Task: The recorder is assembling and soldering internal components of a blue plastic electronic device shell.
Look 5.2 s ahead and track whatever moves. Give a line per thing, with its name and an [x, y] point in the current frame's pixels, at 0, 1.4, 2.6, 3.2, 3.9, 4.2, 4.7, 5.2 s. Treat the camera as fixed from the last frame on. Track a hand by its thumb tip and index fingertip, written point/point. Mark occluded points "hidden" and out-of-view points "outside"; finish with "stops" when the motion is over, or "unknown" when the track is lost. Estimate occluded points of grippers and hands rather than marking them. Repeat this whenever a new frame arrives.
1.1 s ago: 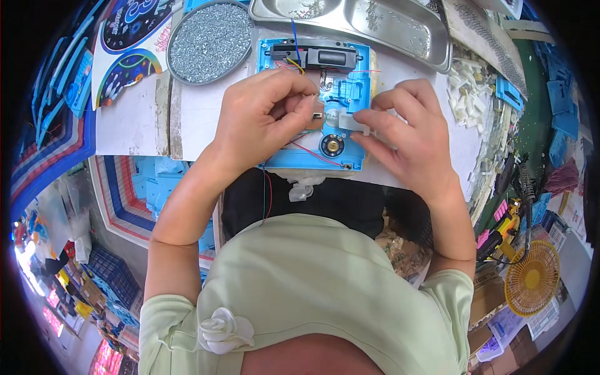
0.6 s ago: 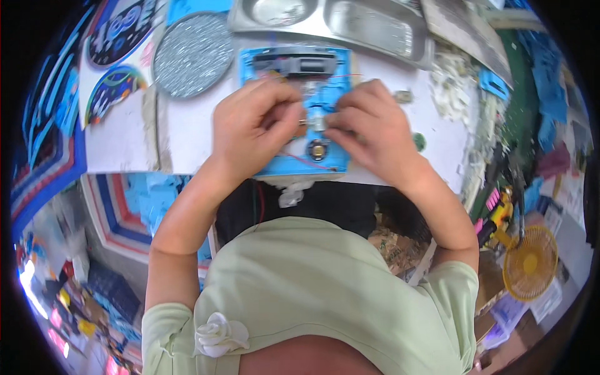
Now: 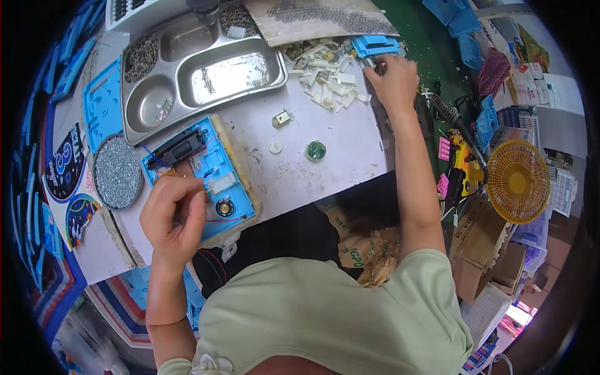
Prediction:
small metal motor with white fitting: [379, 67] [350, 124] [250, 198] [243, 200] [242, 208] [268, 170] [231, 154] [220, 154]
left hand: [196, 192]/[197, 182] [257, 7]/[257, 4] [239, 217]/[230, 198] [229, 214]/[226, 206] [230, 219]/[219, 210] [219, 184]/[210, 168] [208, 204]/[206, 194] [176, 202]/[173, 198]
right hand: [373, 68]/[382, 63] [346, 139]/[347, 110] [258, 211]/[242, 179] [250, 211]/[230, 182] [255, 211]/[237, 203] [274, 178]/[265, 163] [238, 159]/[229, 141] [229, 161]/[219, 145]

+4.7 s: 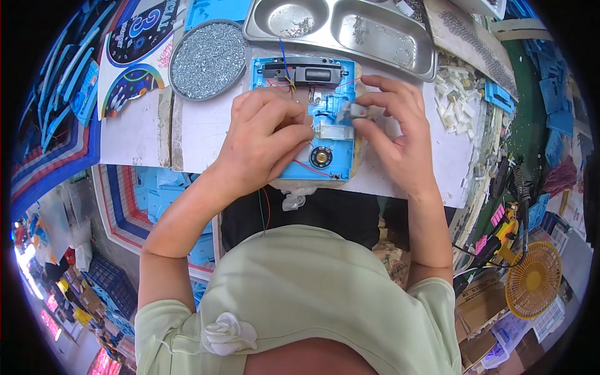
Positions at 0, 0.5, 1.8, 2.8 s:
small metal motor with white fitting: [357, 111] [341, 104] [343, 106] hidden
left hand: [300, 144]/[310, 134] [271, 122]/[272, 117] [275, 101]/[275, 95] [309, 97]/[305, 85]
right hand: [360, 120]/[364, 98] [345, 116]/[345, 95] [358, 119]/[360, 100] [340, 95]/[336, 89]

